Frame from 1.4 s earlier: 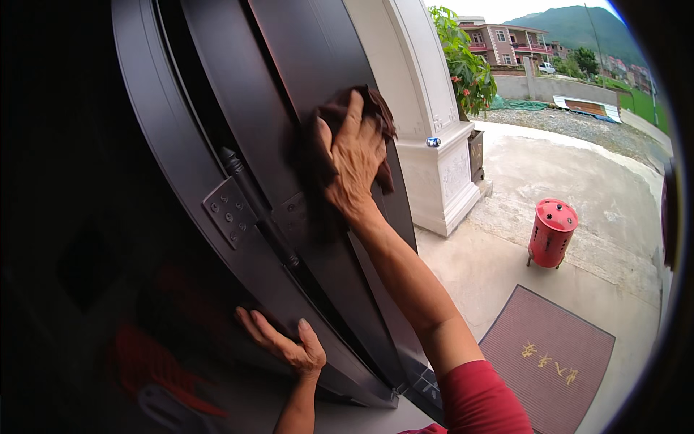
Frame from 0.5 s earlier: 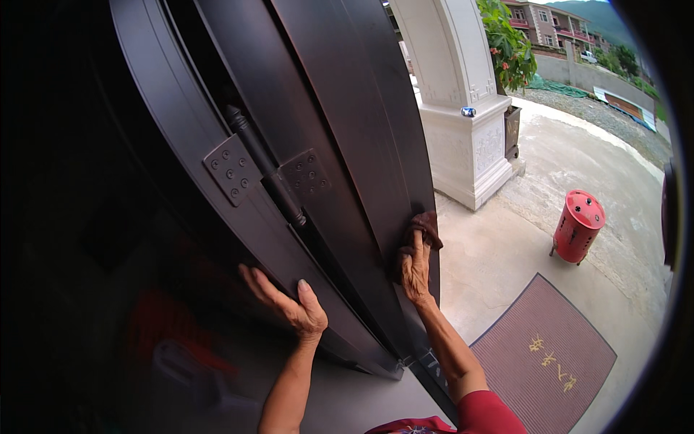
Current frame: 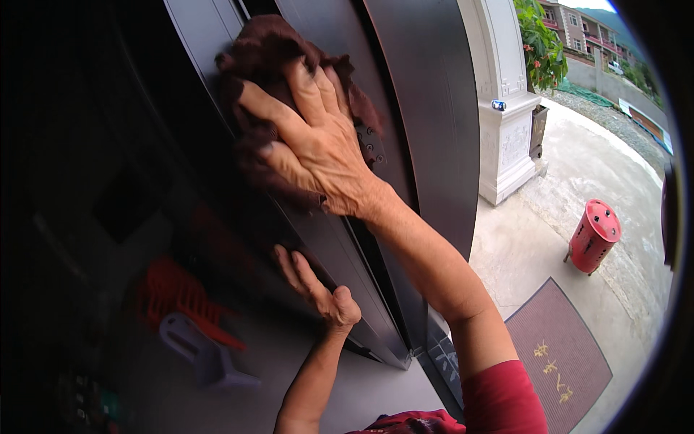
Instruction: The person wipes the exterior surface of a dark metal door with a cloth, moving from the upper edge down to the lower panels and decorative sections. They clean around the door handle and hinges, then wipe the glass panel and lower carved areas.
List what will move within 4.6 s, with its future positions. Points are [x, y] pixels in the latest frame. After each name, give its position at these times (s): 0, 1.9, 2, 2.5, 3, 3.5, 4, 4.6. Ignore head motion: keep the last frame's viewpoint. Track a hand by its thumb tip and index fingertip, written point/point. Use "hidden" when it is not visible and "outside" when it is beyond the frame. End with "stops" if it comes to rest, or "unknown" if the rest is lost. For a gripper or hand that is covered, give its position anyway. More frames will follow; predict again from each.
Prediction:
dark brown cleaning cloth: [284, 92] [426, 212] [446, 248] [447, 237] [453, 279] [404, 236] [415, 309] [370, 297]
left hand: [342, 288]/[292, 251] [338, 290]/[282, 262] [341, 289]/[282, 261] [335, 279]/[285, 254] [329, 282]/[278, 257] [329, 278]/[273, 254] stops
right hand: [262, 141]/[250, 99] [403, 205]/[422, 188] [430, 244]/[448, 231] [426, 242]/[450, 228] [449, 274]/[459, 276] [363, 263]/[381, 234] [399, 319]/[409, 303] [350, 324]/[366, 299]

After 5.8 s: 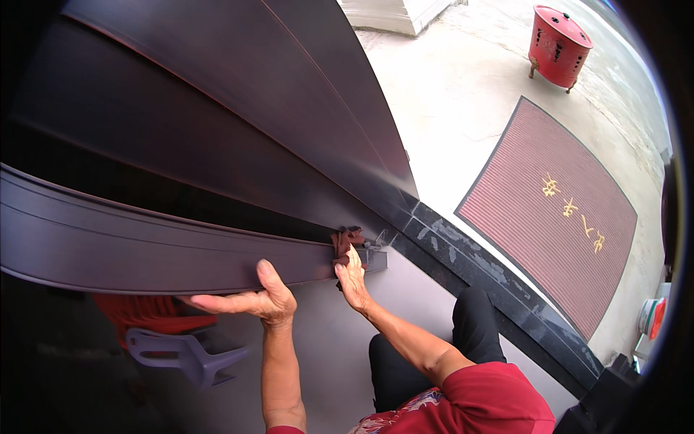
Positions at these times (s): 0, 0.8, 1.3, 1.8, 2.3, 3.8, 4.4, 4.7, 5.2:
dark brown cleaning cloth: [347, 243] [287, 178] [379, 222] [337, 101] [396, 142] [404, 212] [379, 230] [367, 225] [393, 241]
left hand: [252, 266]/[187, 296] [233, 267]/[186, 286] [231, 268]/[191, 282] [234, 266]/[191, 282] [225, 275]/[181, 289] [198, 277]/[161, 291] [207, 268]/[173, 281] [206, 269]/[171, 284] [207, 276]/[175, 284]
right hand: [335, 267]/[342, 244] [276, 211]/[266, 192] [381, 235]/[373, 230] [317, 147]/[327, 111] [383, 154]/[396, 135] [398, 207]/[397, 209] [362, 242]/[366, 233] [357, 242]/[363, 228] [387, 242]/[389, 237]

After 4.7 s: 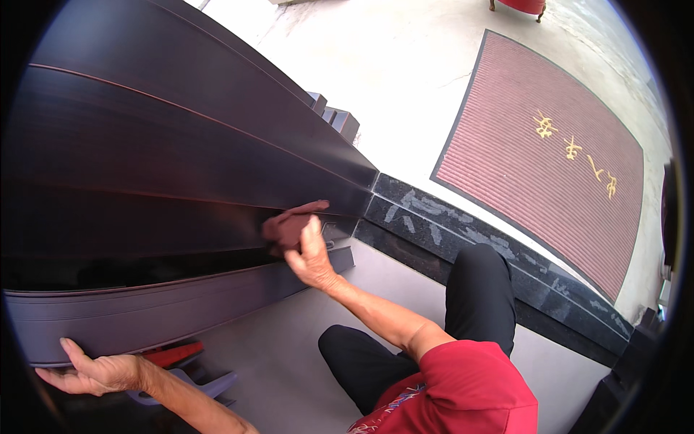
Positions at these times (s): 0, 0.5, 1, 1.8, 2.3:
dark brown cleaning cloth: [293, 227] [358, 231] [340, 256] [358, 247] [282, 276]
right hand: [285, 253]/[286, 233] [350, 233]/[352, 226] [333, 274]/[333, 263] [353, 257]/[352, 249] [278, 309]/[273, 297]

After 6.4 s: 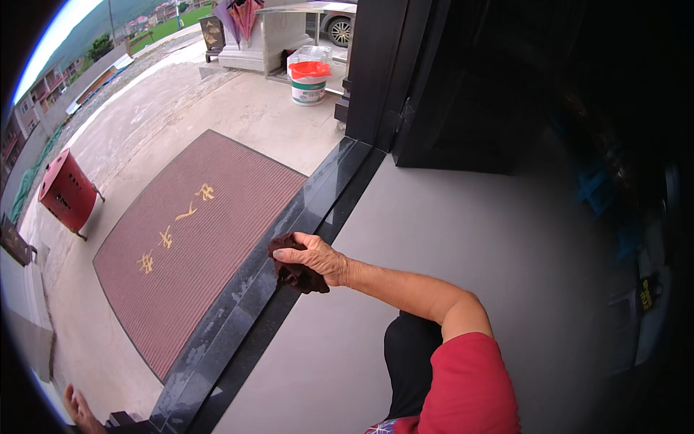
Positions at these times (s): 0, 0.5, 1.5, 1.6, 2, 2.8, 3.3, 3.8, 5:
dark brown cleaning cloth: [296, 269] [338, 218] [389, 58] [386, 57] outside outside [382, 36] outside [382, 30]
left hand: [82, 393]/[76, 386] [334, 211]/[342, 222] [394, 48]/[389, 48] [379, 43]/[386, 43] [418, 5]/outside outside [398, 41]/[398, 27] [423, 1]/outside [404, 33]/[387, 16]
right hand: [278, 252]/[274, 250] [345, 235]/[340, 231] [440, 22]/[439, 7] [444, 26]/[439, 13] [448, 26]/[444, 19] [455, 30]/[455, 32] [454, 26]/[453, 27] [454, 25]/[451, 26] [451, 24]/[451, 18]

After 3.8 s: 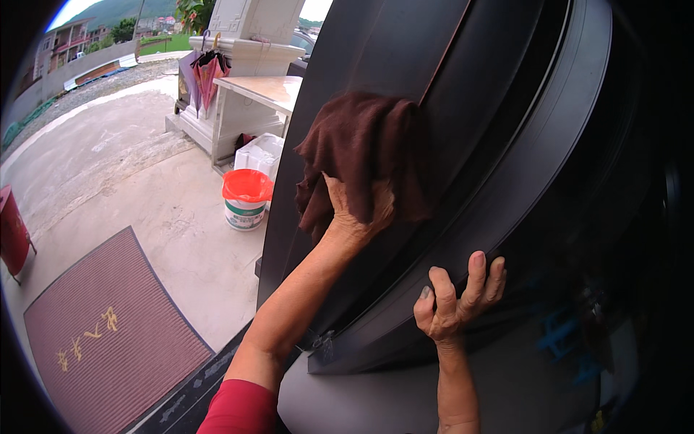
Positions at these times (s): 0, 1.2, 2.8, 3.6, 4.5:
dark brown cleaning cloth: [363, 152] [300, 226] [281, 325] [365, 280] [370, 275]
left hand: [400, 177]/[392, 131] [343, 232]/[316, 198] [273, 310]/[282, 315] [388, 279]/[374, 239] [378, 253]/[380, 222]
right hand: [441, 286]/[434, 277] [434, 284]/[442, 261] [456, 290]/[460, 266] [434, 281]/[428, 275] [434, 297]/[474, 276]

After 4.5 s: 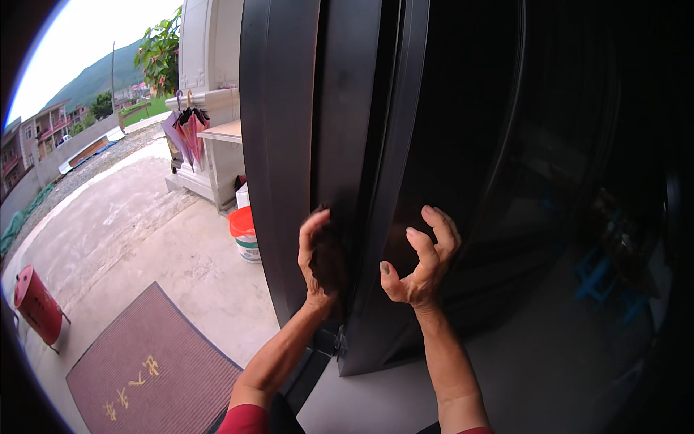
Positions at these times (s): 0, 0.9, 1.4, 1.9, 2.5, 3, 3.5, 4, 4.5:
dark brown cleaning cloth: [329, 255] [346, 332] [355, 373] [416, 322] [463, 198] [461, 273] [480, 278] [469, 277] [439, 298]
left hand: [328, 234]/[325, 209] [367, 336]/[349, 308] [355, 370]/[368, 337] [362, 294]/[347, 257] [380, 296]/[357, 258] [377, 288]/[351, 256] [365, 276]/[347, 251] [356, 277]/[349, 266] [354, 273]/[346, 254]
right hand: [384, 260]/[410, 229] [383, 352]/[405, 328] [367, 365]/[365, 352] [399, 333]/[426, 315] [470, 146]/[498, 102] [454, 263]/[482, 241] [477, 263]/[509, 259] [471, 266]/[502, 252] [431, 298]/[454, 288]

